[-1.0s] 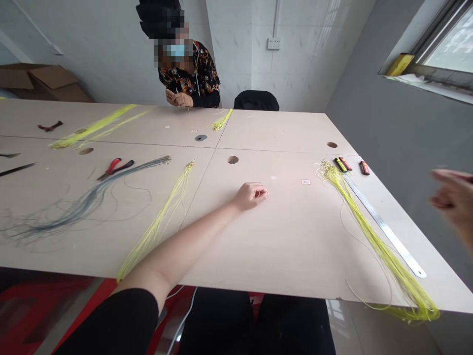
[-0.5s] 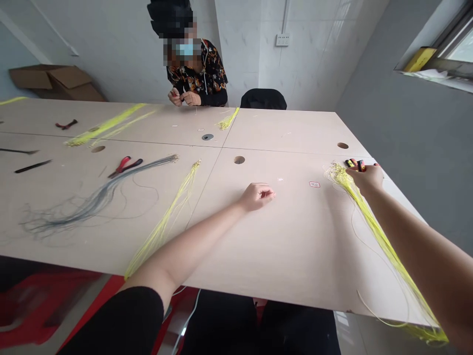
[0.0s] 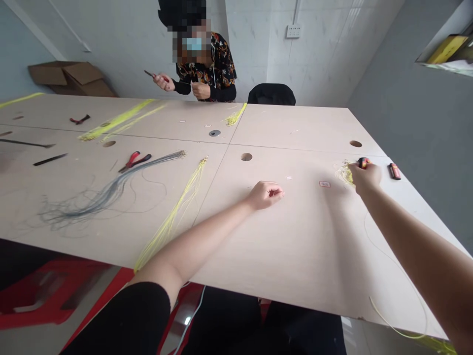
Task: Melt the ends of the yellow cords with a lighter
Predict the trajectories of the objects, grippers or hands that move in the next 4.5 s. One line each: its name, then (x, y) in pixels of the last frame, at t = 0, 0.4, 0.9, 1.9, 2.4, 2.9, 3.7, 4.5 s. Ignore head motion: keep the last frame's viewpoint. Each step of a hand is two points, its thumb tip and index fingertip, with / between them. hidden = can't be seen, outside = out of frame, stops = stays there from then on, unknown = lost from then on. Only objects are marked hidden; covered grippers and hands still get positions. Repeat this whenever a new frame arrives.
black and orange lighter: (322, 169) (303, 169) (303, 169) (298, 170) (296, 171) (295, 171) (292, 172) (291, 170)
left hand: (283, 194)/(278, 200) (283, 194)/(278, 200) (257, 170)/(256, 167) (225, 166)/(213, 165) (230, 168)/(224, 166) (231, 168)/(226, 165) (233, 170)/(231, 168) (232, 171)/(234, 169)

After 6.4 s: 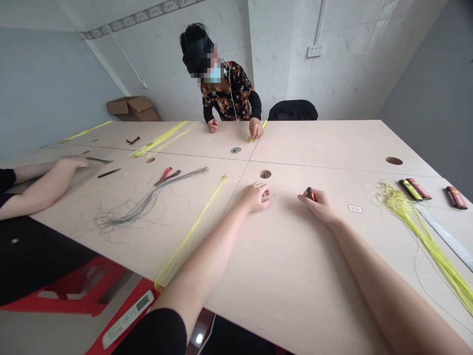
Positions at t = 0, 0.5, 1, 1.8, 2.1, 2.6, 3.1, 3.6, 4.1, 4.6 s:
black and orange lighter: (310, 194) (310, 194) (299, 203) stops
thin yellow cord: (271, 196) (277, 196) (280, 198) (287, 202) stops
left hand: (268, 200)/(267, 197) (276, 195)/(275, 198) (280, 197)/(279, 198) (283, 200)/(284, 203) stops
right hand: (298, 196)/(308, 203) (297, 197)/(308, 203) (292, 204)/(294, 204) (293, 207)/(291, 210) (291, 208)/(291, 211) (289, 208)/(293, 212) (292, 208)/(300, 212) stops

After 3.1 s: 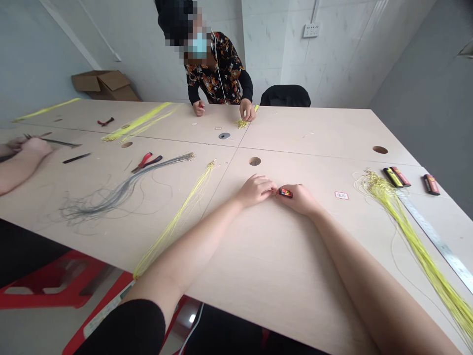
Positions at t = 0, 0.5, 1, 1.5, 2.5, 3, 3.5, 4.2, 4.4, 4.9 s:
left hand: (273, 190)/(273, 193) (273, 191)/(273, 193) (272, 191)/(273, 193) (273, 191)/(273, 194) (270, 190)/(273, 194) (270, 191)/(273, 194) (271, 193)/(273, 194) (279, 202)/(266, 200) (279, 201)/(267, 200) (276, 198)/(266, 201)

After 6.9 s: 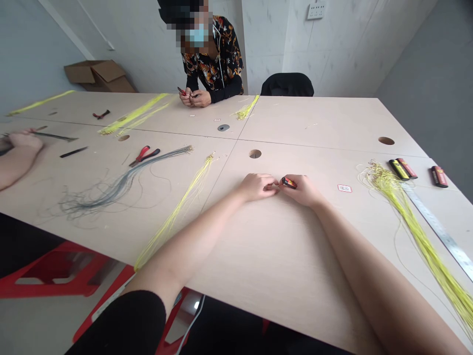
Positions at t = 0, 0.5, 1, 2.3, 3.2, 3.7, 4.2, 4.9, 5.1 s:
right hand: (282, 187)/(289, 190) (283, 187)/(285, 191) (283, 187)/(285, 191) (283, 187)/(286, 191) (279, 187)/(279, 189) stops

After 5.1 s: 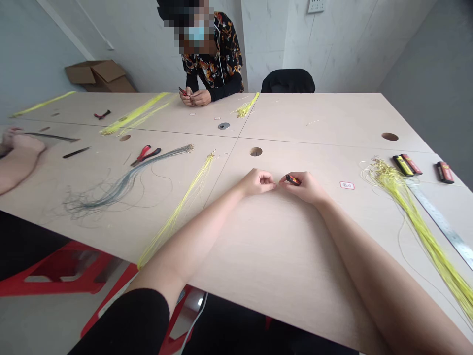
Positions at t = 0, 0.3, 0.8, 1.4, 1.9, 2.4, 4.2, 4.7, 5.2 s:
left hand: (278, 187)/(270, 190) (278, 188)/(270, 190) (275, 189)/(277, 183) (277, 188)/(273, 191) (282, 187)/(277, 191) stops

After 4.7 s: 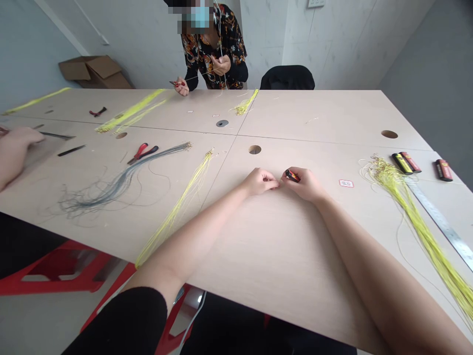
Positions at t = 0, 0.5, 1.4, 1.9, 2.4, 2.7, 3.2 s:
black and orange lighter: (292, 176) (292, 176) (294, 174) (304, 172) (293, 178) stops
thin yellow cord: (280, 181) (280, 182) (280, 180) (275, 168) (275, 170) (279, 171) (279, 171)
left hand: (279, 184)/(276, 191) (280, 183)/(276, 190) (280, 181)/(276, 188) (276, 168)/(274, 176) (274, 166)/(273, 176) (278, 169)/(277, 179) (279, 170)/(276, 181)
right hand: (285, 180)/(286, 184) (286, 180)/(287, 184) (286, 178)/(288, 182) (297, 159)/(303, 172) (295, 161)/(292, 182) (292, 163)/(291, 182) (290, 167)/(292, 187)

